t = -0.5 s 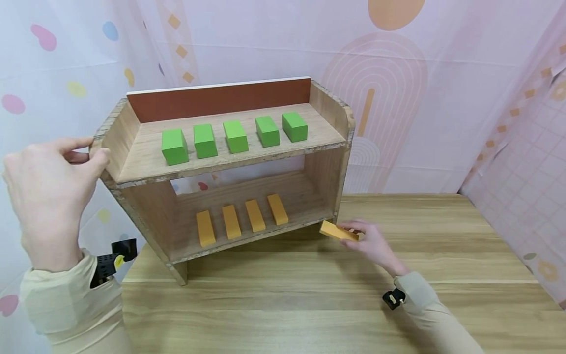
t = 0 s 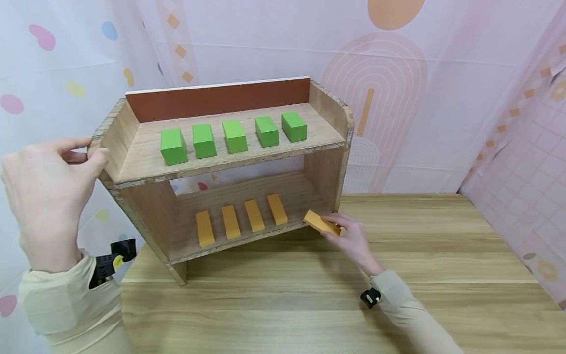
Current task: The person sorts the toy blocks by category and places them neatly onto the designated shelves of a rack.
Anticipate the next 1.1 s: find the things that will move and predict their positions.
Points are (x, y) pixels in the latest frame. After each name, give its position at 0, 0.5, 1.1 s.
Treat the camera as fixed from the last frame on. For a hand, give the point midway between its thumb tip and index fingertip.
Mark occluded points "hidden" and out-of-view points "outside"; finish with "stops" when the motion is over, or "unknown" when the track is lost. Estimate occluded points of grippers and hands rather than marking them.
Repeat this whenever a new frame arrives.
orange rectangular wooden block: (322, 224) (304, 214) hidden
right hand: (309, 225) (292, 215) unknown

